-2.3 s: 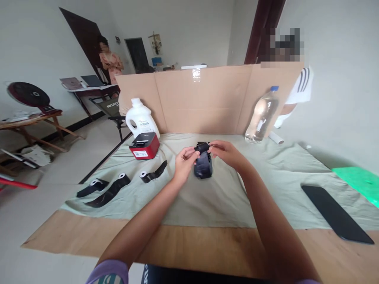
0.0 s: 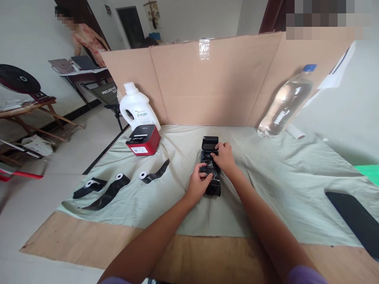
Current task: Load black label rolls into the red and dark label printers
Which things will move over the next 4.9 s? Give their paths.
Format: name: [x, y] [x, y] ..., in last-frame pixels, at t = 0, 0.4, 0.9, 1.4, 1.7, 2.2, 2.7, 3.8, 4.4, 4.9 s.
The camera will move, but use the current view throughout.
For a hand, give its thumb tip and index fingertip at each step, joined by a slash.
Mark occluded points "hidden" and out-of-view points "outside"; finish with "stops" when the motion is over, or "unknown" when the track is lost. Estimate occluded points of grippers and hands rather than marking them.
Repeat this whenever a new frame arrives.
dark blue label printer: [209, 160] [209, 163] [210, 160] [211, 159] [211, 160] [211, 162] [218, 165] [290, 151] [282, 150] [282, 150]
black label roll: [210, 170] [211, 176] [211, 176] [209, 182] [212, 184] [212, 184] [212, 184] [297, 172] [294, 166] [294, 166]
left hand: [212, 173]/[207, 166] [211, 174]/[210, 168] [209, 172]/[207, 165] [204, 173]/[208, 174] [198, 167]/[203, 157] [200, 176]/[209, 162] [210, 178]/[214, 161] [269, 180]/[266, 165] [137, 147]/[133, 140] [134, 139]/[135, 136]
right hand: [213, 153]/[214, 147] [215, 148]/[212, 143] [215, 154]/[212, 151] [214, 159]/[211, 154] [213, 157]/[211, 149] [215, 156]/[216, 152] [223, 159]/[221, 152] [293, 151]/[302, 141] [153, 151]/[157, 140] unknown

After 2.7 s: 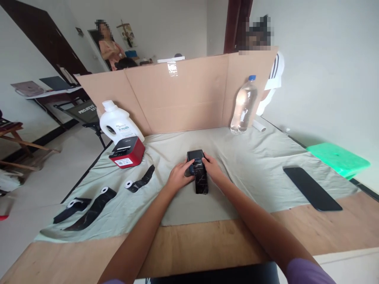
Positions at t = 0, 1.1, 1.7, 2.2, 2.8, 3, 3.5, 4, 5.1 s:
dark blue label printer: [196, 161] [253, 141] [249, 141] stops
red label printer: [127, 152] [127, 152] [127, 151] [132, 150] [184, 149] [189, 153] [189, 155] [189, 155] [185, 155]
black label roll: [201, 181] [261, 157] [260, 152] stops
left hand: [193, 175]/[194, 159] [241, 167]/[238, 155] [120, 157]/[116, 151] [117, 151]/[118, 149] [176, 160]/[169, 146] [182, 164]/[176, 152] [186, 172]/[174, 157] [174, 158]/[178, 159] [174, 160]/[177, 158]
right hand: [202, 157]/[200, 151] [255, 140]/[260, 132] [137, 159]/[140, 149] unknown

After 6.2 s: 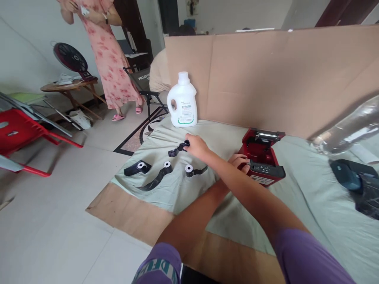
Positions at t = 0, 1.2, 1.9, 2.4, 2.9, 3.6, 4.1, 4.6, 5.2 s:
black label roll: [193, 170] [243, 158] [267, 163] [264, 175] [265, 169] [305, 184] [306, 187] [304, 189] [308, 181]
left hand: [249, 166]/[250, 163] [227, 135]/[236, 140] [265, 158]/[269, 152] [274, 194]/[282, 166] [276, 189]/[277, 161] [289, 179]/[275, 177] [287, 198]/[279, 191] [284, 195]/[278, 193] [284, 201]/[274, 204]
right hand: [186, 148]/[186, 143] [260, 161]/[264, 160] [279, 166]/[271, 157] [274, 177]/[264, 153] [287, 176]/[272, 163] [297, 187]/[297, 183] [300, 191]/[298, 176] [309, 194]/[298, 174] [312, 186]/[307, 169]

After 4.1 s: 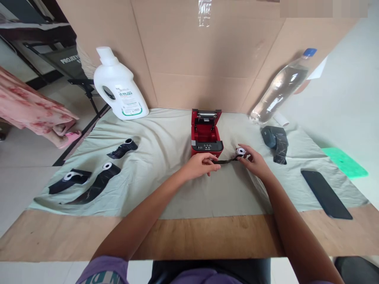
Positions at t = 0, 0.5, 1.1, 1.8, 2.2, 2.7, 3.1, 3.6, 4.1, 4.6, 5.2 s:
black label roll: [239, 154] [237, 156] [236, 149] [204, 139] [204, 143] hidden hidden hidden hidden hidden hidden
left hand: [222, 167]/[219, 162] [220, 165]/[218, 164] [222, 170]/[216, 174] [210, 145]/[203, 161] [210, 145]/[212, 160] [208, 153]/[212, 165] [192, 138]/[190, 141] [194, 140]/[191, 141] [194, 139]/[191, 141] [194, 138]/[190, 143] [193, 141]/[201, 137]
right hand: [238, 158]/[237, 146] [243, 159]/[235, 144] [239, 152]/[236, 139] [208, 135]/[201, 134] [212, 120]/[209, 121] [219, 135]/[219, 123] [218, 138]/[218, 125] [220, 136]/[218, 126] stops

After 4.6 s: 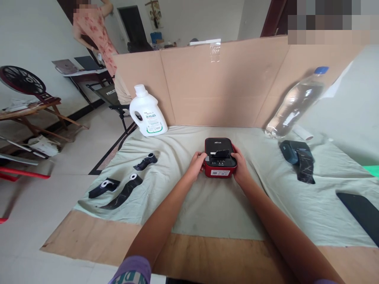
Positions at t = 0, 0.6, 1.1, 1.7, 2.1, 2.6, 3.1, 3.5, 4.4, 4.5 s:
red label printer: [220, 158] [219, 158] [219, 158] [220, 158] [220, 159] [220, 158] [220, 158] [219, 157] [155, 143] [149, 142]
black label roll: [147, 161] [147, 161] [147, 161] [147, 161] [147, 161] [150, 158] [138, 165] [134, 168] stops
left hand: [208, 153]/[204, 158] [206, 156]/[214, 152] [214, 160]/[219, 159] [218, 164]/[206, 149] [217, 163]/[210, 151] [152, 160]/[152, 153] [141, 167]/[140, 158] [204, 159]/[206, 155] unknown
right hand: [231, 152]/[230, 143] [232, 153]/[230, 145] [233, 153]/[230, 145] [234, 154]/[230, 147] [224, 174]/[227, 159] [223, 174]/[226, 161] [224, 174]/[227, 158] [217, 172]/[230, 151] unknown

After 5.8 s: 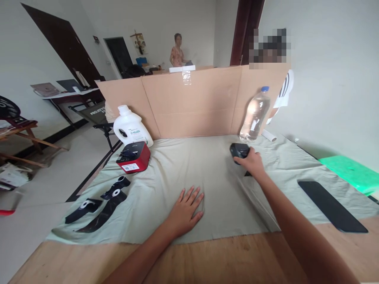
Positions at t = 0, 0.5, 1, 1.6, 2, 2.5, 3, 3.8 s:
dark blue label printer: [240, 151] [193, 168] [195, 170] [197, 166] [197, 167] [195, 163] [190, 164] [185, 171]
black label roll: [247, 171] [225, 178] [200, 186] [200, 186] [200, 186] [200, 186] [199, 176] [153, 155]
left hand: [203, 214]/[205, 195] [198, 213]/[202, 204] [186, 173]/[192, 165] [184, 176]/[191, 169] [190, 172]/[191, 167] [193, 173]/[191, 166] [194, 173]/[191, 166] [158, 155]/[161, 156]
right hand: [233, 157]/[247, 150] [189, 175]/[205, 160] [203, 163]/[202, 160] [206, 164]/[204, 161] [206, 164]/[204, 160] [202, 155]/[200, 154] [201, 163]/[198, 159] [173, 153]/[173, 151]

